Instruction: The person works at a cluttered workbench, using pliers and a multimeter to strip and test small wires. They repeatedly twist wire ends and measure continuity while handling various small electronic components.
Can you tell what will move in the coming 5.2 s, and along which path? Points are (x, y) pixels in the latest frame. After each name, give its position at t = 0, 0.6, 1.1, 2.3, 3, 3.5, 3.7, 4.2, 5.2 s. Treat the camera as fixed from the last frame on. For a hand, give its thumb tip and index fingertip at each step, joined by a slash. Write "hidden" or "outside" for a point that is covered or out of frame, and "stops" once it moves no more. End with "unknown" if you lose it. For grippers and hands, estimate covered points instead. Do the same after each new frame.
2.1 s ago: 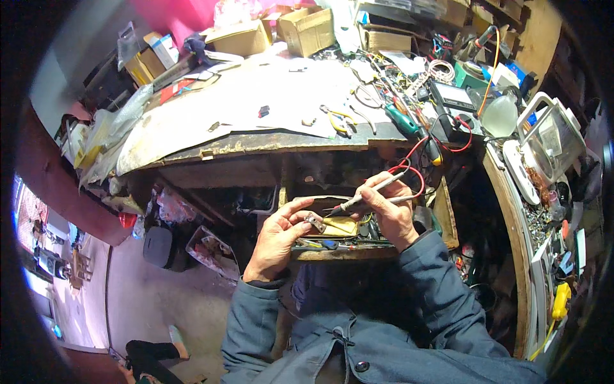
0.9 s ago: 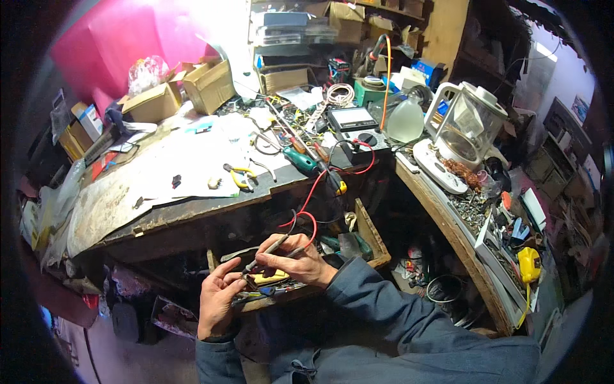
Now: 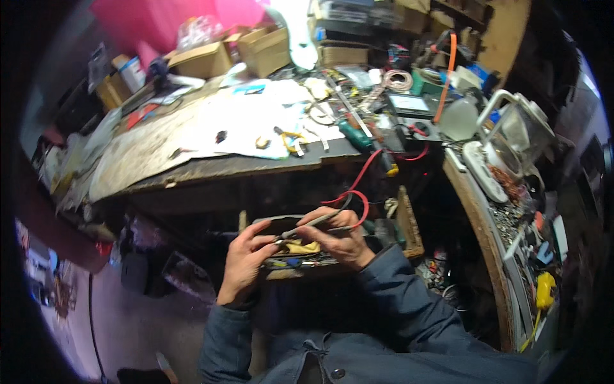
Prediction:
small metal switch component: (279, 243) (281, 246) (277, 246) (259, 233) (263, 233) (261, 233) (260, 233) (256, 233) (251, 223)
multimeter test probes with red and black leads: (313, 225) (311, 232) (313, 228) (356, 213) (350, 217) (347, 219) (347, 220) (338, 229) (343, 235)
left hand: (276, 245)/(270, 221) (276, 247)/(269, 222) (273, 250)/(268, 223) (254, 236)/(252, 226) (259, 243)/(252, 232) (257, 243)/(250, 232) (256, 242)/(249, 230) (252, 240)/(251, 224) (245, 224)/(255, 219)
right hand: (302, 230)/(301, 226) (302, 237)/(301, 232) (297, 236)/(295, 233) (355, 221)/(368, 214) (352, 225)/(363, 215) (349, 227)/(362, 216) (350, 228)/(361, 217) (345, 231)/(355, 221) (329, 139)/(334, 138)

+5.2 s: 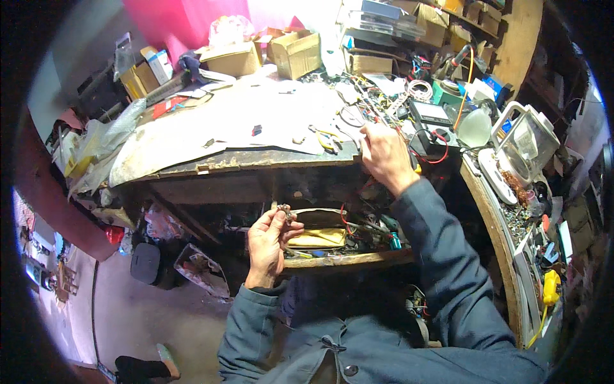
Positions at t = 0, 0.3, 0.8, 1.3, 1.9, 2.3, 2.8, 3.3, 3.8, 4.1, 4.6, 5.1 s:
small metal switch component: (286, 212) (293, 214) (293, 211) (289, 214) (283, 224) (288, 230) (294, 233) (296, 234) (293, 220) (290, 222) (295, 221) (296, 224)
multimeter test probes with red and black leads: (369, 228) (369, 228) (369, 228) (369, 228) (369, 228) (369, 228) (369, 228) (369, 228) (369, 228) (369, 228) (361, 226) (360, 193)
silver needle-nose pliers: (348, 134) (348, 134) (345, 122) (378, 119) (322, 234) (320, 234) (323, 236) (325, 236) (358, 162) (354, 133) (359, 138) (359, 138)
left hand: (281, 212)/(290, 209) (289, 216)/(291, 207) (293, 218)/(293, 211) (294, 220)/(286, 211) (295, 227)/(288, 215) (300, 234)/(296, 213) (297, 238)/(299, 219) (298, 238)/(301, 222) (300, 222)/(293, 212) (297, 224)/(293, 214) stops
right hand: (364, 140)/(367, 140) (354, 134)/(354, 132) (353, 124)/(356, 122) (390, 131)/(384, 141) (339, 257)/(339, 243) (338, 251)/(343, 242) (340, 244)/(342, 239) (340, 245)/(342, 240) (370, 185)/(374, 179) (351, 148)/(362, 138) (367, 236)/(373, 223) (363, 194)/(357, 191)

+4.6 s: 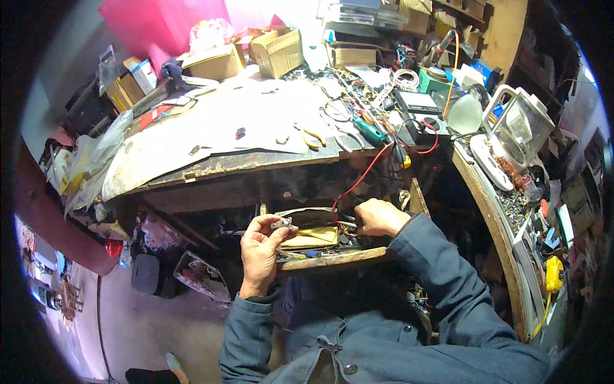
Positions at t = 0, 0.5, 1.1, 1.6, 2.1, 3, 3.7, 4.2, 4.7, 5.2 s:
small metal switch component: (283, 224) (285, 227) (289, 230) (289, 229) (284, 231) (284, 227) (287, 228) (296, 224) (302, 216) (305, 214)
multimeter test probes with red and black leads: (353, 223) (345, 191) (328, 201) (325, 206) (324, 206) (323, 207) (326, 208) (328, 209) (328, 194) (337, 192)
left hand: (284, 228)/(280, 219) (289, 230)/(282, 219) (293, 233)/(289, 223) (291, 233)/(286, 224) (287, 231)/(282, 223) (287, 230)/(284, 221) (291, 231)/(287, 221) (298, 227)/(297, 217) (302, 219)/(300, 212) (309, 216)/(306, 211)
right hand: (360, 232)/(365, 219) (349, 191)/(343, 189) (334, 195)/(327, 193) (329, 202)/(323, 201) (326, 203)/(320, 203) (326, 208)/(320, 203) (327, 211)/(321, 207) (337, 204)/(331, 201) (338, 184)/(336, 186) (344, 176)/(341, 176)

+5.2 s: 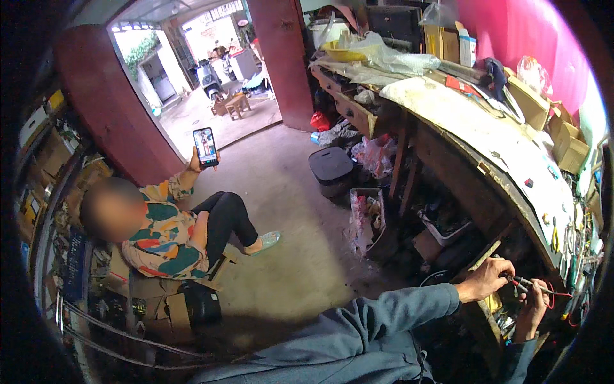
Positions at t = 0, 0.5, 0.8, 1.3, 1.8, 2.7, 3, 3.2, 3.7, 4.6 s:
multimeter test probes with red and black leads: (530, 287) (540, 305) hidden hidden hidden hidden hidden hidden hidden (537, 347)
left hand: (506, 280)/(509, 275) (509, 276)/(513, 267) (506, 271)/(509, 261) (507, 278)/(512, 268) (509, 277)/(513, 268) (509, 273)/(510, 268) (508, 276)/(509, 271) (508, 279)/(510, 273) (508, 280)/(514, 271) (500, 270)/(506, 262)
right hand: (539, 282)/(536, 280) (538, 301)/(537, 301) (534, 328)/(538, 328) (541, 346)/(547, 341) unknown

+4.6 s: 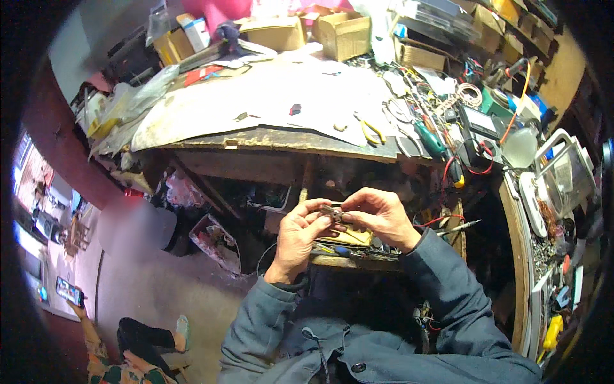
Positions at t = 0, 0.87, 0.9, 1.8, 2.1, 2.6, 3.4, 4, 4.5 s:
small metal switch component: (333, 213) (333, 213) (331, 214) (319, 208) (321, 205) (318, 206) (306, 207) stops
silver needle-nose pliers: (401, 135) (401, 135) (401, 135) (401, 135) (401, 135) (396, 124) (348, 227) (342, 229) (337, 227)
left hand: (327, 218)/(329, 203) (328, 218)/(328, 205) (328, 218)/(328, 205) (322, 211)/(325, 202) (325, 210)/(320, 197) (325, 210)/(315, 203) (312, 210)/(306, 193) (315, 215)/(310, 195) (315, 215)/(312, 195)
right hand: (347, 215)/(344, 208) (345, 217)/(344, 215) (345, 217)/(344, 215) (355, 203)/(357, 199) (400, 140)/(407, 137) (399, 132)/(403, 132) (364, 247)/(372, 240) (361, 245)/(364, 240) (355, 241)/(360, 238)

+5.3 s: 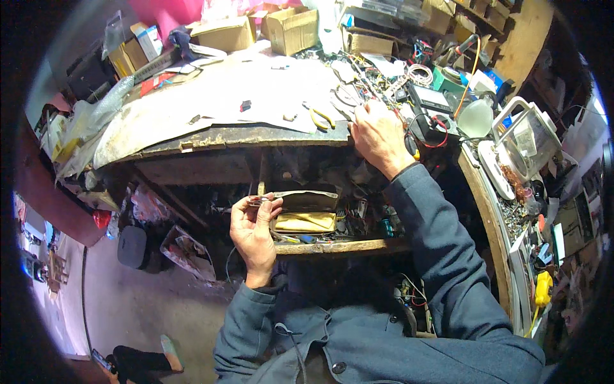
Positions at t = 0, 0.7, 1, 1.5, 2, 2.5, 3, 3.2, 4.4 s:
small metal switch component: (259, 201) (254, 212) (254, 214) (254, 213) (253, 218) (260, 208) (267, 201) (267, 203) (270, 242)
small thin metal file: hidden hidden hidden hidden hidden hidden (346, 216) (334, 196) (288, 243)
left hand: (266, 201)/(259, 195) (261, 213)/(248, 204) (261, 216)/(248, 207) (260, 215)/(248, 206) (257, 219)/(247, 208) (266, 211)/(256, 202) (272, 205)/(262, 196) (273, 205)/(265, 197) (264, 249)/(264, 237)
right hand: (355, 125)/(362, 118) (348, 241)/(349, 239) (357, 236)/(360, 230) (367, 223)/(368, 221) (362, 239)/(365, 239) (350, 236)/(355, 234) (359, 227)/(357, 223) (351, 215)/(349, 206) (300, 262)/(292, 249)

